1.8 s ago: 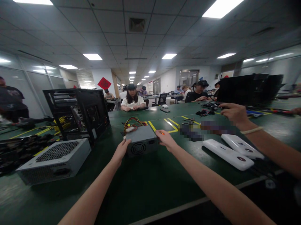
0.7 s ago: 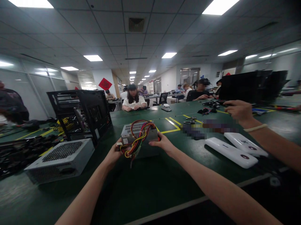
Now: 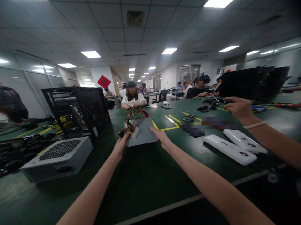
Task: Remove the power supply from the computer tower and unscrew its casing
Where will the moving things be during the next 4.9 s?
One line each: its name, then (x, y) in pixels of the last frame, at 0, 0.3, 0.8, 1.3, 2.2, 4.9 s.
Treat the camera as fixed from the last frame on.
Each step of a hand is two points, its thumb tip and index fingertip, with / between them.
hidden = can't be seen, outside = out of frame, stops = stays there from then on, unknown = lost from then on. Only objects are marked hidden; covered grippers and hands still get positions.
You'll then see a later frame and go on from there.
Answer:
gray power supply with colored cables: (141, 133) (142, 138) (144, 139) (144, 137) (141, 136) (144, 137)
orange and black screwdriver: (159, 140) (160, 142) (169, 139) (167, 138) (167, 163) (173, 161)
left hand: (129, 133)/(130, 135) (131, 136)/(133, 138) (140, 147)/(132, 133) (137, 144)/(132, 133) (148, 150)/(148, 152) (140, 125)/(139, 121)
right hand: (150, 128)/(149, 131) (153, 129)/(152, 134) (163, 140)/(161, 130) (164, 139)/(159, 131) (171, 168)/(165, 159) (175, 165)/(171, 157)

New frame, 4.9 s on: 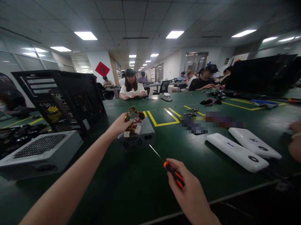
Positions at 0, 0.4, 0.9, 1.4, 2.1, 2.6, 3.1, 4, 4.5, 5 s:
gray power supply with colored cables: (138, 134) (138, 134) (137, 134) (137, 134) (135, 133) (135, 133) (135, 132) (136, 129) (135, 126) (136, 133)
orange and black screwdriver: (169, 167) (167, 168) (165, 165) (166, 166) (159, 163) (155, 162) (155, 161) (147, 156) (144, 158) (147, 172)
left hand: (134, 120)/(132, 115) (123, 127)/(126, 130) (113, 127)/(115, 125) (122, 133)/(126, 132) (143, 148)/(146, 145) (139, 148)/(142, 143) (139, 147)/(142, 143) (135, 145)/(140, 133) (132, 142)/(140, 132) (135, 143)/(139, 136)
right hand: (171, 173)/(167, 162) (169, 173)/(165, 162) (167, 170)/(164, 160) (167, 171)/(164, 160) (163, 170)/(158, 158) (159, 167)/(154, 156) (158, 167)/(153, 158) (149, 178)/(145, 174) (145, 186)/(140, 167) (147, 201)/(140, 177)

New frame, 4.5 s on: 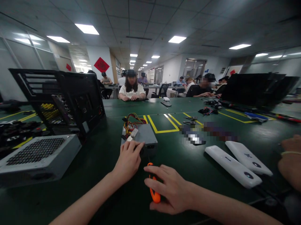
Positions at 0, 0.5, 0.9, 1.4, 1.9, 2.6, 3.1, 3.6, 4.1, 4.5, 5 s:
gray power supply with colored cables: (140, 137) (141, 144) (140, 142) (141, 142) (139, 140) stops
orange and black screwdriver: (152, 176) (155, 192) (155, 191) (157, 191) (156, 186) (148, 185) (148, 185) (152, 183) stops
left hand: (137, 154)/(145, 144) (140, 155)/(144, 148) (143, 158)/(143, 146) (142, 156)/(141, 147) (140, 155)/(139, 145) (138, 154)/(139, 145) (139, 154)/(139, 144) (144, 157)/(146, 155) (140, 154)/(144, 143) stops
right hand: (154, 209)/(148, 186) (155, 224)/(148, 197) (155, 222)/(151, 195) (158, 221)/(153, 197) (155, 215)/(152, 190) (148, 214)/(145, 195) (149, 213)/(145, 195) (154, 204)/(148, 187) (153, 206)/(147, 192) (152, 209)/(147, 192) (153, 207)/(145, 186)

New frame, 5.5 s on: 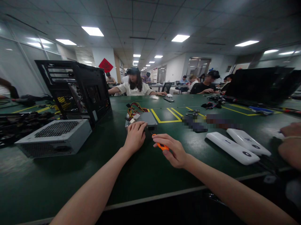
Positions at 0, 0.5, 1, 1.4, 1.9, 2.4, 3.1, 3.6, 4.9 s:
orange and black screwdriver: (158, 141) (156, 141) (153, 146) (150, 147) (153, 146) (153, 145) (155, 138) stops
left hand: (144, 132)/(148, 124) (144, 132)/(148, 124) (143, 132)/(148, 124) (144, 132)/(148, 123) (149, 133)/(151, 132) (145, 132)/(148, 123) (145, 132)/(148, 124) (145, 132)/(147, 124) (149, 133)/(151, 132)
right hand: (162, 152)/(155, 142) (159, 154)/(154, 143) (154, 162)/(150, 150) (152, 165)/(147, 152) (151, 161)/(148, 151) (152, 159)/(152, 150) (156, 146)/(154, 143) (156, 147)/(151, 144) (157, 146)/(156, 139)

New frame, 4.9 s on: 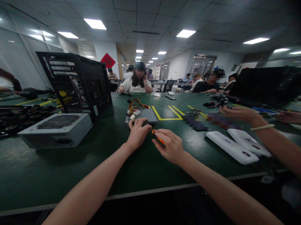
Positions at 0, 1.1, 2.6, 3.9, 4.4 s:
orange and black screwdriver: (157, 135) (155, 137) (155, 138) (153, 140) (152, 141)
left hand: (149, 129)/(152, 128) (145, 129)/(147, 120) stops
right hand: (156, 142)/(155, 135) (153, 147)/(151, 142) (155, 146)/(154, 141) (151, 156)/(151, 145) (150, 156)/(151, 147)

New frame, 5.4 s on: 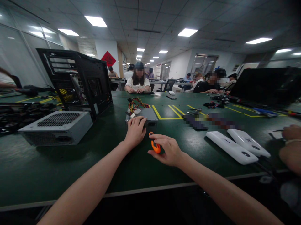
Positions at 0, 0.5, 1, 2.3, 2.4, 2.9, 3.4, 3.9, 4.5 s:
right hand: (150, 154)/(152, 144) (149, 154)/(152, 145) (150, 156)/(154, 145) (153, 156)/(149, 147) (153, 155)/(149, 147) (153, 155)/(149, 146) (152, 154)/(151, 144) (152, 154)/(152, 144) (155, 148)/(152, 141)

